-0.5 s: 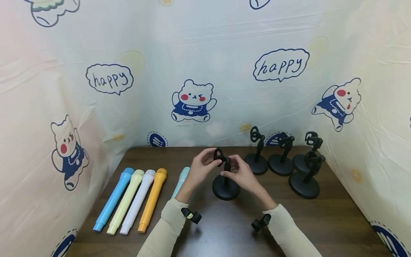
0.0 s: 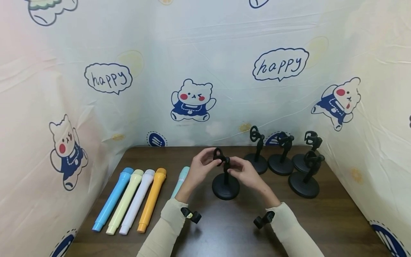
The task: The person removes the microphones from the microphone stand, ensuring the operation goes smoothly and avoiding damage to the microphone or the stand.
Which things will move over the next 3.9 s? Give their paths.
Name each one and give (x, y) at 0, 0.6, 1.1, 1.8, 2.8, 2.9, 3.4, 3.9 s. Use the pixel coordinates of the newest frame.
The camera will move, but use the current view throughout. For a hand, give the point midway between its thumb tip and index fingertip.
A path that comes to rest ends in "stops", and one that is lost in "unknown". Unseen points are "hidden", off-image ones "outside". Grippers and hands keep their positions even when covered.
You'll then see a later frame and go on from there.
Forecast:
black microphone stand: (226, 176) (226, 176) (226, 176) (226, 176) (242, 176) (245, 176) (260, 177) (273, 177)
left hand: (213, 155) (213, 156) (213, 155) (213, 156) (213, 158) (212, 157) (209, 155) (202, 155)
right hand: (220, 166) (220, 167) (220, 167) (220, 167) (238, 166) (241, 166) (259, 167) (273, 166)

